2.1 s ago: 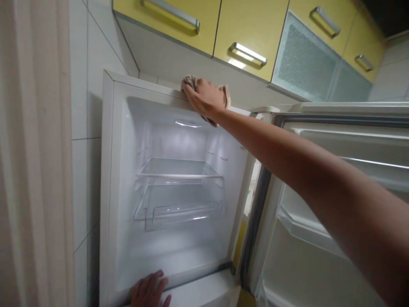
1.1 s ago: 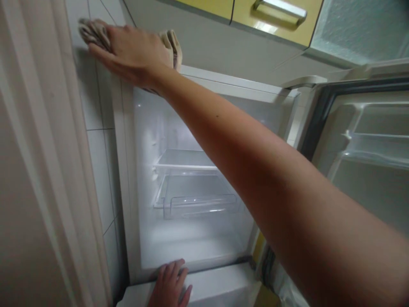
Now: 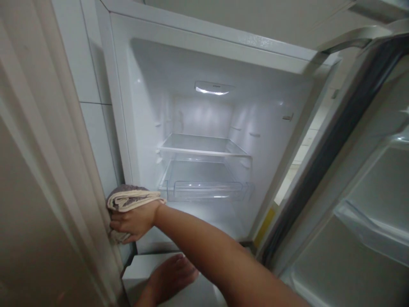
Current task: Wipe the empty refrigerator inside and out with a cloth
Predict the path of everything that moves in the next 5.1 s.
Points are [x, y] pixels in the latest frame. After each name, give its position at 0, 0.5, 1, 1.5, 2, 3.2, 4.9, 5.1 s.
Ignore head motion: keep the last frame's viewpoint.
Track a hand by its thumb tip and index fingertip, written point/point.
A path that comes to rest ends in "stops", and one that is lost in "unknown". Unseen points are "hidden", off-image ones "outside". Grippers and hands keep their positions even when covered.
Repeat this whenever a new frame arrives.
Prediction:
brown and cream patterned cloth: [132, 205] [168, 236] [223, 212] [200, 212] [175, 211] [190, 208] [179, 207] [175, 211]
right hand: [117, 240]/[116, 225] [164, 271]/[154, 264] [210, 207]/[213, 205] unknown

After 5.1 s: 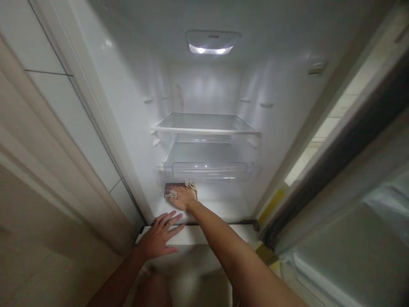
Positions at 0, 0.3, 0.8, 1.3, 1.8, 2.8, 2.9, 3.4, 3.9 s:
brown and cream patterned cloth: [180, 191] [208, 198] [228, 188] [184, 229] [211, 303] [234, 220] [224, 220] [162, 221] [179, 218]
left hand: [178, 248]/[185, 226] [177, 242]/[185, 226] [178, 244]/[186, 227] [178, 239]/[179, 226] [199, 264]/[197, 253] [242, 244]/[244, 235] [229, 243]/[232, 234] [170, 231]/[170, 218] [189, 218]/[191, 204]
right hand: [168, 198]/[168, 190] [194, 208]/[195, 194] [211, 179]/[210, 178] [185, 217]/[174, 223] [235, 265]/[227, 255] [239, 300]/[226, 272] [245, 306]/[232, 278] [231, 244]/[229, 224] [225, 227]/[225, 210]

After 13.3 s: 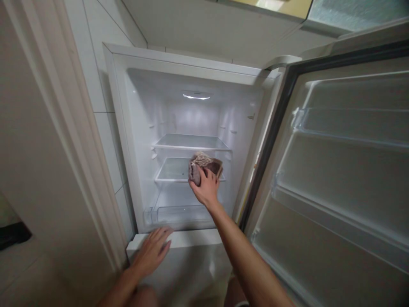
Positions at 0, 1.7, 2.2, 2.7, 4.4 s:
brown and cream patterned cloth: [205, 169] [207, 165] [192, 151] [170, 160] [166, 160]
right hand: [191, 183]/[198, 171] [199, 167]/[202, 164] [186, 150]/[191, 145] [166, 163]/[168, 159] [162, 151]/[160, 149]

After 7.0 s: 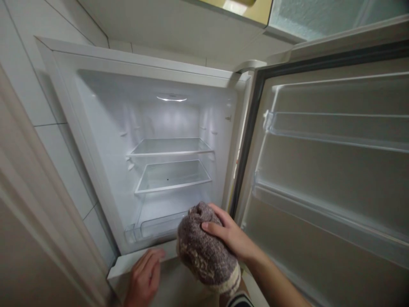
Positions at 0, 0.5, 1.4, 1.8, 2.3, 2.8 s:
brown and cream patterned cloth: [206, 247] [205, 271] [181, 226] [180, 223] [205, 203] [215, 210]
left hand: [156, 261]/[165, 255] [198, 234]/[196, 239] [160, 210]/[156, 205] [173, 206]/[160, 194] [201, 266]/[207, 264] outside
right hand: [201, 223]/[198, 213] [211, 239]/[210, 214] [203, 207]/[209, 190] [197, 213]/[192, 193] [208, 192]/[207, 185] [215, 200]/[214, 193]

